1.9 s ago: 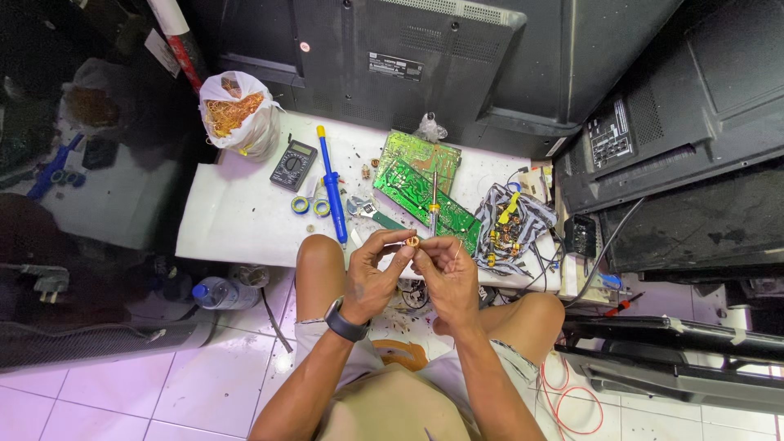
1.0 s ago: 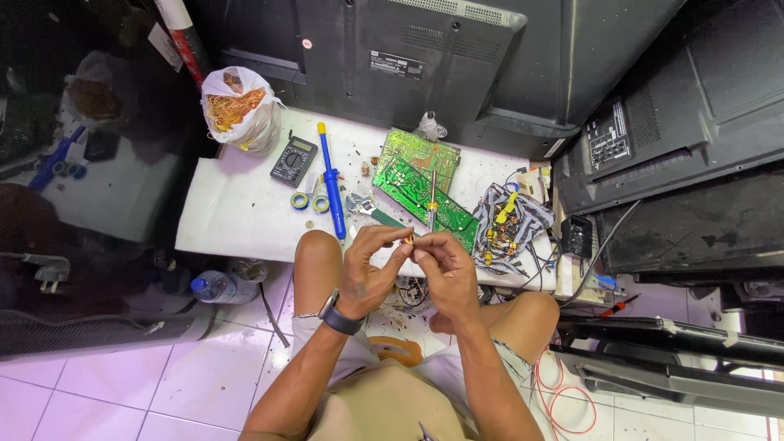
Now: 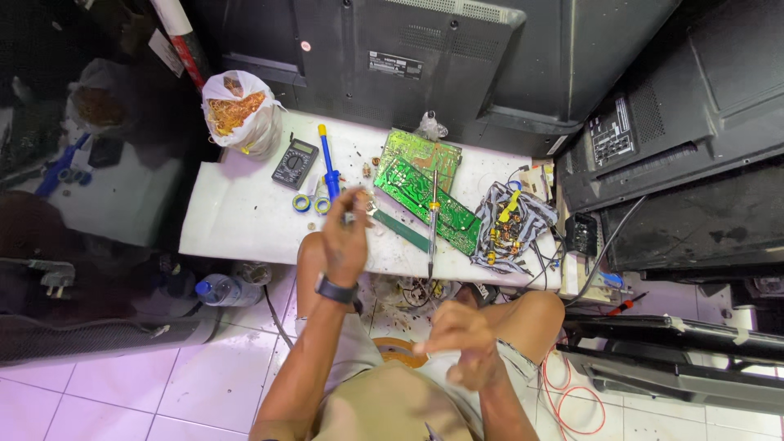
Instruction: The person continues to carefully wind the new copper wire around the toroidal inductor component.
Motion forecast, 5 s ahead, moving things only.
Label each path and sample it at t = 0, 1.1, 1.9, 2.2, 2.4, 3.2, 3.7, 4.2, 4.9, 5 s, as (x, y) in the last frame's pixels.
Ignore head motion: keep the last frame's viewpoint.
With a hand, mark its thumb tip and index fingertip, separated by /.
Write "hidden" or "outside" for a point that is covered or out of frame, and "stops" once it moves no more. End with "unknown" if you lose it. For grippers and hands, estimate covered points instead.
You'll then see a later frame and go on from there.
small toroidal inductor with copper wire: (366, 198) (321, 231) (310, 262) (325, 253) (333, 243) (368, 249) (372, 252) (370, 260) (381, 265) (387, 268)
thin metal cutter blade: hidden (362, 244) (353, 236) (362, 226) (358, 237) (371, 243) (376, 252) hidden hidden hidden
left hand: (364, 201)/(362, 188) (323, 235)/(321, 220) (313, 268)/(305, 259) (329, 258)/(321, 249) (337, 248)/(328, 239) (372, 255)/(365, 243) (372, 251)/(377, 253) (379, 259)/(381, 258) (392, 266)/(394, 264) (398, 269)/(400, 269)
right hand: (453, 377)/(418, 350) (449, 282)/(453, 273) (358, 246)/(364, 239) (370, 234)/(369, 232) (370, 249)/(370, 235) (375, 250)/(374, 235) (381, 260)/(379, 244) (376, 278)/(375, 260) (414, 259)/(420, 255) (414, 256)/(423, 254)

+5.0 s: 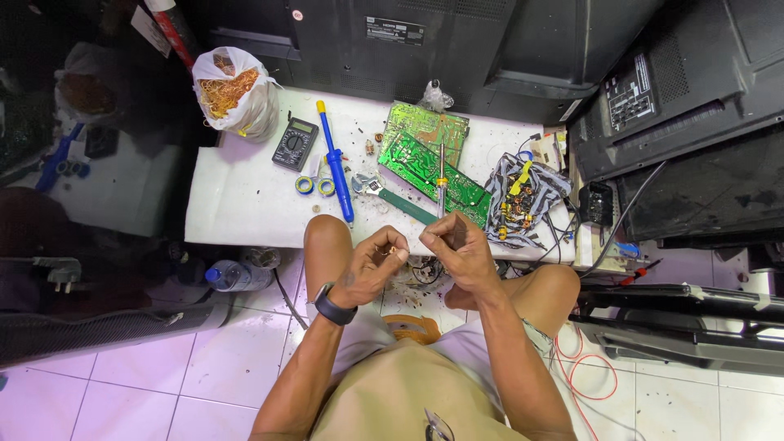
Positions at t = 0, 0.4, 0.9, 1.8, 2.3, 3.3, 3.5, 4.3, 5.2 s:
small toroidal inductor with copper wire: (397, 251) (399, 249) (390, 239) (373, 235) (373, 230) (323, 234) (338, 224) (394, 228) (405, 238)
left hand: (408, 251)/(410, 251) (409, 242)/(411, 245) (400, 236)/(401, 237) (384, 230)/(384, 232) (382, 225)/(384, 225) (328, 236)/(320, 227) (340, 232)/(335, 217) (388, 239)/(389, 214) (392, 239)/(383, 235)
right hand: (424, 237)/(433, 235) (430, 229)/(437, 232) (402, 247)/(413, 246) (390, 225)/(398, 224) (388, 220)/(390, 223) (383, 144)/(379, 132) (373, 170)/(370, 160) (401, 235)/(406, 207) (409, 244)/(409, 229)

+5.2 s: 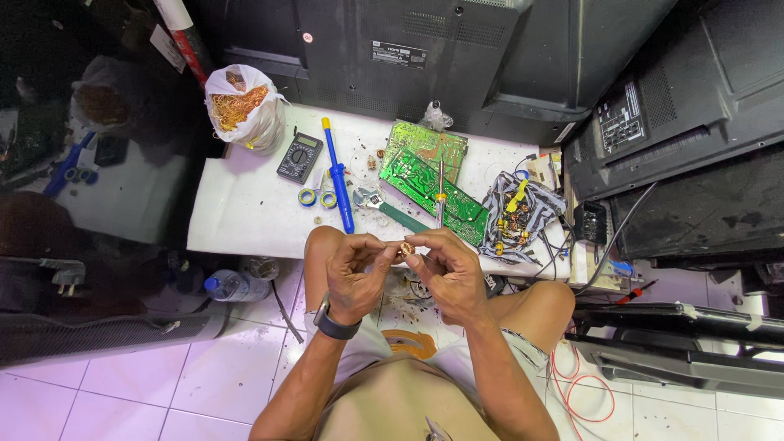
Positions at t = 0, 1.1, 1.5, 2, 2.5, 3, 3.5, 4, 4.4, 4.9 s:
small toroidal inductor with copper wire: (405, 249) (404, 243) (404, 241) (409, 244) (413, 245) (415, 245) (411, 247) (413, 244) (412, 252) (384, 227)
left hand: (393, 249)/(384, 246) (396, 246)/(398, 241) (406, 251)/(397, 238) (411, 252)/(406, 238) (416, 254)/(410, 240) (414, 254)/(411, 239) (413, 254)/(406, 238) (416, 252)/(415, 236) (414, 257)/(417, 245) (387, 232)/(385, 214)
right hand: (409, 255)/(410, 240) (420, 255)/(418, 234) (412, 253)/(413, 247) (419, 253)/(417, 248) (423, 255)/(421, 252) (421, 256)/(427, 245) (422, 254)/(417, 248) (429, 250)/(422, 251) (419, 259)/(418, 261) (436, 258)/(420, 268)

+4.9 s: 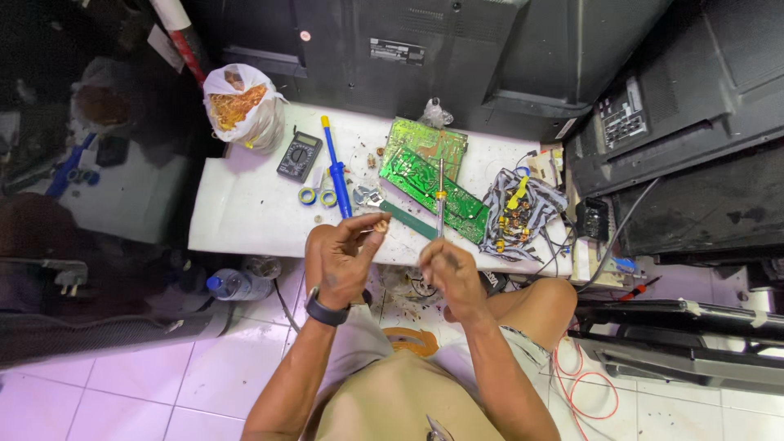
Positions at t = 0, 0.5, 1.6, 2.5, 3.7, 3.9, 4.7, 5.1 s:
small toroidal inductor with copper wire: (381, 225) (404, 240) (410, 238) (384, 225) (410, 239) (407, 242) (347, 215) (364, 229)
left hand: (384, 230)/(381, 212) (408, 248)/(404, 230) (409, 245)/(407, 230) (383, 231)/(383, 214) (409, 247)/(405, 228) (414, 252)/(404, 225) (347, 222)/(342, 207) (368, 238)/(360, 222)
right hand: (433, 256)/(418, 266) (406, 250)/(405, 248) (413, 249)/(414, 240) (420, 293)/(427, 300) (417, 246)/(420, 235) (417, 243)/(421, 239) (407, 259)/(401, 254) (370, 224)/(394, 205)

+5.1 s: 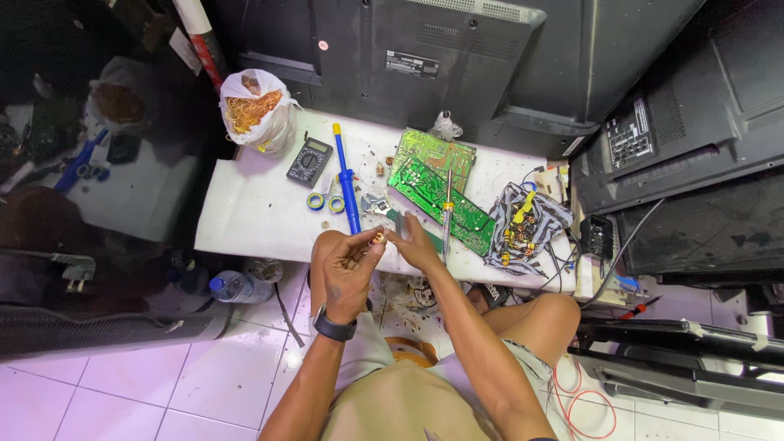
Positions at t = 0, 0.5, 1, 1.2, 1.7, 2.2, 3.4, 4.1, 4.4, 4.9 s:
small toroidal inductor with copper wire: (379, 236) (396, 246) (410, 247) (410, 245) (413, 245) (418, 251) (416, 248) (414, 240) (396, 234) (409, 247)
left hand: (383, 246)/(375, 230) (396, 253)/(393, 242) (415, 253)/(411, 237) (414, 250)/(410, 234) (417, 253)/(413, 236) (419, 257)/(417, 241) (417, 257)/(413, 240) (411, 251)/(413, 235) (396, 243)/(394, 226) (410, 255)/(408, 238)
right hand: (381, 233)/(405, 215) (407, 267)/(404, 262) (407, 258)/(407, 255) (409, 259)/(413, 248) (413, 261)/(427, 238) (424, 251)/(428, 250) (419, 261)/(431, 239) (442, 288)/(441, 295) (424, 270)/(428, 258) (456, 252)/(422, 245)

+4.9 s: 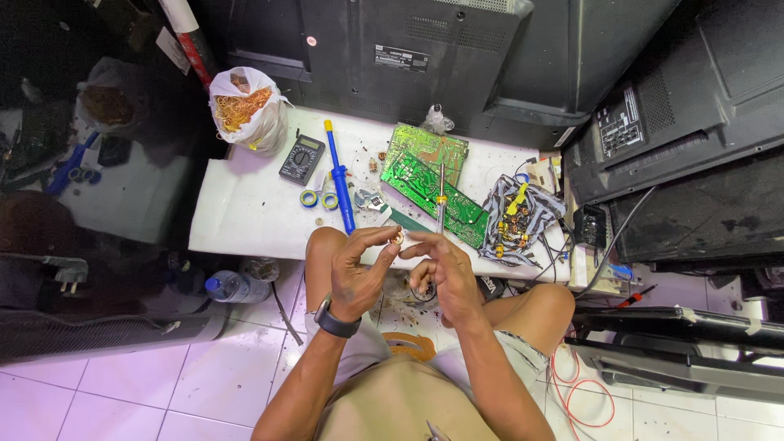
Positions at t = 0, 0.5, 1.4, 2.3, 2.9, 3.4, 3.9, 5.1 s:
right hand: (444, 241)/(411, 235) (408, 252)/(405, 249) (411, 251)/(414, 233) (399, 256)/(409, 232) (395, 249)/(397, 245) (400, 249)/(414, 230) (408, 253)/(408, 252) (466, 251)/(438, 288)

